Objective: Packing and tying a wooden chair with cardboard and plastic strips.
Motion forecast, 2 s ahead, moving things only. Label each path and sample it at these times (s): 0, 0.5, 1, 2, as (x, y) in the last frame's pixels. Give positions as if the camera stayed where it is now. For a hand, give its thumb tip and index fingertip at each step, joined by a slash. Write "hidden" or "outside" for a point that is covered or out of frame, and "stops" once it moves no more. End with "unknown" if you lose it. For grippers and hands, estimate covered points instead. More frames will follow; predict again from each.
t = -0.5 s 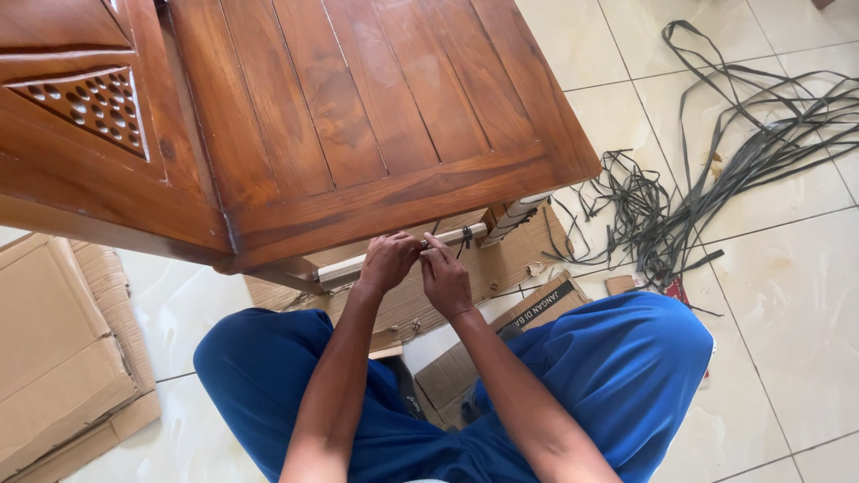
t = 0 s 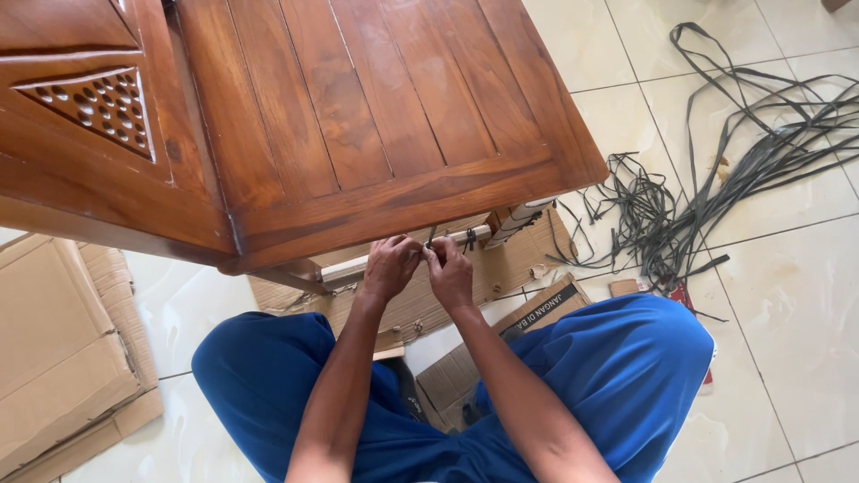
left hand: (420, 254)/(419, 250) (417, 251)/(415, 247) (418, 256)/(419, 246) (405, 238)/(404, 232)
right hand: (427, 250)/(434, 244) (423, 256)/(424, 251) (428, 250)/(423, 256) (433, 265)/(434, 269)

